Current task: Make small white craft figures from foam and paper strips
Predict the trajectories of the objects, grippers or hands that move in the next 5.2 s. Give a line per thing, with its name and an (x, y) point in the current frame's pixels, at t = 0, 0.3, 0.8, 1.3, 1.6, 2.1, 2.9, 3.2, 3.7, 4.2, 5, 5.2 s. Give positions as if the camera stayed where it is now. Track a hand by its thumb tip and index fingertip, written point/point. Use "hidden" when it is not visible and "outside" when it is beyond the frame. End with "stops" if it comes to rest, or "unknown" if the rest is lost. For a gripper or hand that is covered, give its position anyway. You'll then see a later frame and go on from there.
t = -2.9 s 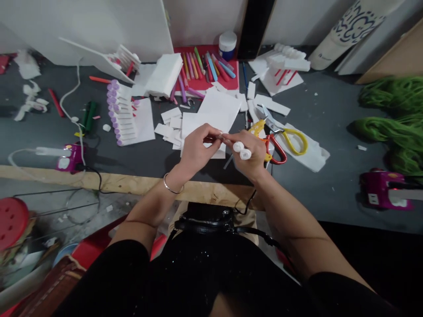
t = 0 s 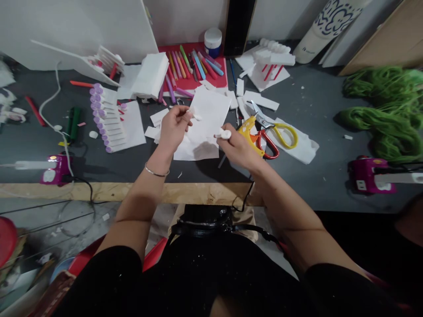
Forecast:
small white paper figure with round head: (194, 116) (208, 125) (211, 126) (211, 132) (214, 137) (212, 132) (213, 141) (212, 133) (209, 129) (210, 122) (217, 123) (218, 122)
small white paper figure with round head: (224, 135) (230, 117) (228, 130) (232, 129) (229, 137) (221, 141) (225, 145) (230, 135) (228, 131) (223, 128) (234, 122) (230, 125)
small white paper figure with round head: (227, 135) (239, 122) (237, 138) (242, 135) (238, 146) (228, 150) (235, 153) (241, 140) (238, 136) (230, 133) (243, 124) (240, 127)
left hand: (194, 112)/(191, 114) (210, 123)/(206, 124) (217, 127)/(211, 124) (217, 137)/(215, 130) (213, 133)/(209, 131) (215, 131)/(209, 135) (220, 145)/(218, 141) (218, 143)/(214, 127) (212, 134)/(219, 129) (212, 123)/(218, 124) (221, 124)/(217, 135) (221, 123)/(217, 135)
right hand: (216, 140)/(216, 140) (217, 123)/(215, 120) (215, 131)/(216, 134) (218, 131)/(219, 135) (216, 136)/(215, 136) (214, 139)/(211, 140) (216, 143)/(214, 147) (214, 133)/(215, 139) (211, 131)/(213, 135) (213, 127)/(212, 134) (215, 126)/(215, 124) (214, 126)/(213, 126)

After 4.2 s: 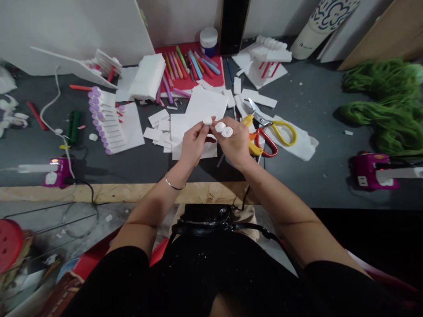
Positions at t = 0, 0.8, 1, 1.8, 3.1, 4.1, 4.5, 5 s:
small white paper figure with round head: (208, 122) (214, 123) (215, 122) (200, 116) hidden hidden hidden hidden
small white paper figure with round head: (220, 127) (231, 121) (227, 124) (217, 129) (214, 133) (214, 133) (215, 133) (214, 136)
small white paper figure with round head: (227, 132) (240, 123) (237, 125) (219, 133) (222, 143) stops
left hand: (209, 122)/(216, 123) (218, 123)/(214, 134) (218, 122)/(214, 135) (202, 119)/(199, 112) (215, 138)/(215, 131) (219, 137)/(214, 131) (215, 138)/(213, 133) (216, 140)/(216, 136)
right hand: (210, 126)/(209, 133) (212, 126)/(213, 124) (211, 126)/(211, 126) (215, 138)/(210, 129) (216, 131)/(215, 131) (220, 129)/(214, 134) (224, 125)/(216, 130) (214, 138)/(218, 136)

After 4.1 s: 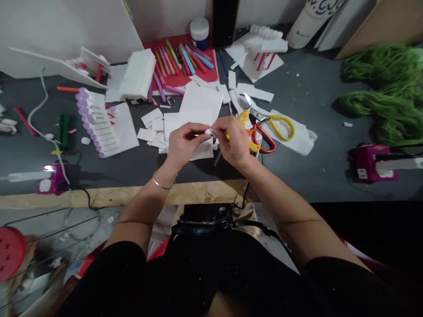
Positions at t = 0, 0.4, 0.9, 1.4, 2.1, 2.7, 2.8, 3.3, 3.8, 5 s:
small white paper figure with round head: hidden hidden hidden (205, 141) hidden hidden hidden hidden (196, 144) (196, 144)
small white paper figure with round head: (208, 132) (209, 133) (208, 136) (207, 131) (207, 129) (206, 132) (206, 132) (206, 128) (212, 122) (207, 131)
left hand: (214, 137)/(208, 130) (210, 137)/(207, 132) (210, 140)/(211, 136) (214, 142)/(212, 122) (212, 134)/(211, 124) (212, 138)/(209, 131) (213, 138)/(209, 130) (214, 132)/(208, 126) (203, 133)/(202, 119) (205, 115)/(206, 141)
right hand: (214, 129)/(209, 134) (218, 124)/(210, 129) (209, 138)/(213, 136) (208, 132)/(214, 133) (206, 131)/(212, 133) (208, 133)/(212, 136) (209, 134)/(211, 135) (208, 129)/(210, 131) (212, 120)/(218, 124) (205, 132)/(212, 136)

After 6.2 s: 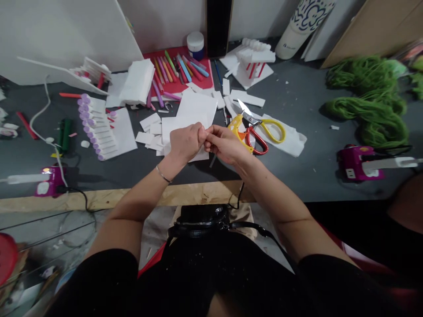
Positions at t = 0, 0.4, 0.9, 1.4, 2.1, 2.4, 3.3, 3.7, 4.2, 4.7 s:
small white paper figure with round head: (193, 147) (193, 147) (194, 146) (194, 138) (196, 145) (196, 152) (194, 150) (206, 162) (217, 126) (217, 128)
small white paper figure with round head: (206, 133) (214, 118) (214, 126) stops
left hand: (207, 125)/(201, 136) (185, 133)/(184, 137) (191, 150)/(193, 147) (196, 141)/(192, 137) (197, 148)/(196, 143) (199, 154)/(199, 151) (196, 154)/(195, 151) (206, 168)/(206, 162) (213, 146)/(209, 147) (204, 150)/(205, 147)
right hand: (197, 131)/(206, 137) (213, 121)/(218, 118) (217, 123)/(216, 125) (194, 142)/(194, 145) (198, 147)/(200, 152) (198, 151)/(202, 155) (195, 154)/(195, 153) (199, 166)/(203, 165) (220, 128)/(220, 125) (219, 129)/(216, 127)

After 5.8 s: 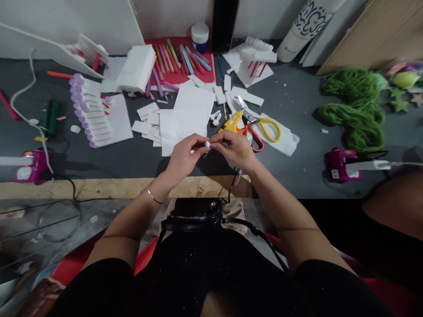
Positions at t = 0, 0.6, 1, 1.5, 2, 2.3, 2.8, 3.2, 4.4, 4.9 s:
small white paper figure with round head: (208, 145) (218, 118) (220, 117) (223, 115) stops
white tissue sheet: (183, 132) (186, 136) (186, 114) (181, 157) (189, 165) (186, 166) (184, 165) (178, 154) (173, 160) (186, 145)
left hand: (210, 148)/(210, 145) (172, 124)/(167, 115) (171, 107)/(161, 108) (169, 177)/(177, 173) (179, 187)/(179, 180) (173, 179)/(169, 167) (162, 169)/(160, 175) (174, 163)/(171, 161) (144, 137)/(144, 144) (202, 147)/(194, 146)
right hand: (208, 145)/(209, 146) (221, 120)/(215, 119) (200, 121)/(204, 99) (214, 158)/(200, 157) (214, 170)/(204, 169) (209, 171)/(206, 171) (206, 167)/(211, 173) (191, 160)/(197, 165) (201, 147)/(207, 157) (192, 148)/(195, 141)

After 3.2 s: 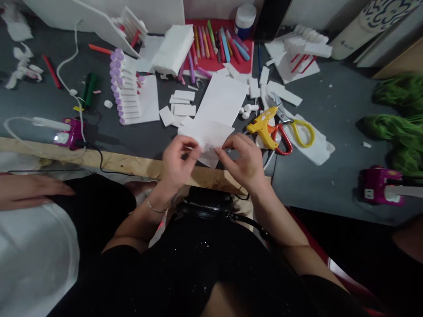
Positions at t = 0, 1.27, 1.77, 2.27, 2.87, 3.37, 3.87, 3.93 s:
white tissue sheet: (208, 139) (199, 145) (218, 131) (225, 135) (226, 130) (222, 139) (219, 139) (218, 138)
left hand: (201, 147)/(196, 146) (173, 117)/(170, 126) (232, 136)/(223, 134) (238, 118)/(229, 123) (232, 119)/(224, 123) (222, 128)/(222, 130) stops
right hand: (218, 148)/(221, 154) (231, 136)/(232, 148) (221, 136)/(224, 129) (234, 124)/(225, 119) (233, 121)/(224, 121) (229, 127)/(225, 130) stops

